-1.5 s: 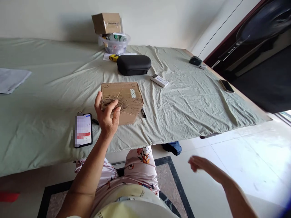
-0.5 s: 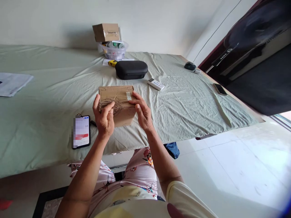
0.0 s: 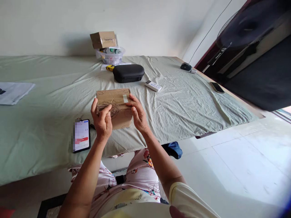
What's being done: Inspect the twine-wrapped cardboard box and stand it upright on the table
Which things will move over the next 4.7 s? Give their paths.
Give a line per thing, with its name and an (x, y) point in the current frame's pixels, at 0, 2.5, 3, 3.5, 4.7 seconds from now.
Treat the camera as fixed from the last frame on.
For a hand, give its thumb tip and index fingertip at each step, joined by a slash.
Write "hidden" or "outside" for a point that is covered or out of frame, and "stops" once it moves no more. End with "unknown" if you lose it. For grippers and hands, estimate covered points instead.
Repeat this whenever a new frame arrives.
left hand: (109, 113)/(111, 107) (109, 113)/(112, 106) (109, 113)/(112, 106) (109, 113)/(111, 106) (101, 111)/(103, 103)

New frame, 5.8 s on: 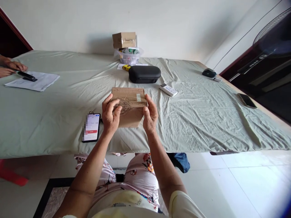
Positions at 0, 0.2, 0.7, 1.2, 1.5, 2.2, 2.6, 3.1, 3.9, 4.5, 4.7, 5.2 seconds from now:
left hand: (120, 107)/(119, 101) (118, 108)/(118, 101) (112, 107)/(115, 101) (107, 117)/(108, 116) (113, 110)/(108, 106) (111, 106)/(107, 101) (113, 104)/(108, 100) (129, 126)/(125, 104) (126, 125)/(118, 108) (122, 123)/(116, 111) (129, 126)/(114, 111) (117, 118)/(116, 105)
right hand: (144, 108)/(144, 98) (143, 112)/(143, 100) (139, 122)/(141, 112) (136, 114)/(133, 110) (134, 114)/(131, 109) (143, 120)/(142, 115) (139, 120)/(143, 105) (145, 117)/(143, 111) (138, 126)/(136, 124) (137, 123)/(139, 121) (132, 126)/(140, 123) (142, 118)/(142, 120)

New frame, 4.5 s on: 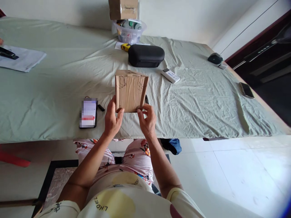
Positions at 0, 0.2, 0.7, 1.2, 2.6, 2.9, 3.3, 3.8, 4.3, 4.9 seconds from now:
twine-wrapped cardboard box: (131, 91) (130, 92) (130, 86) (126, 86) stops
left hand: (122, 110)/(115, 97) (130, 113)/(113, 95) (117, 103)/(116, 89) (113, 90)/(115, 83) (117, 110)/(117, 110) (117, 110)/(117, 109) (115, 110)/(117, 108) (85, 119)/(80, 114) (97, 120)/(79, 116) (99, 119)/(80, 111)
right hand: (138, 110)/(139, 107) (133, 112)/(142, 110) (145, 103)/(144, 106) (141, 93)/(139, 94) (136, 93)/(135, 83) (136, 93)/(135, 85) (135, 91)/(133, 84) (138, 103)/(141, 91) (136, 116)/(134, 110) (147, 105)/(145, 101)

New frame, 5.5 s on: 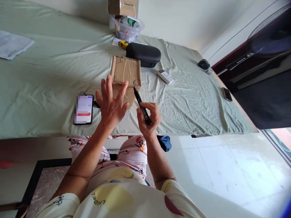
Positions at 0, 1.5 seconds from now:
left hand: (132, 100)/(123, 82) (86, 112)/(77, 112)

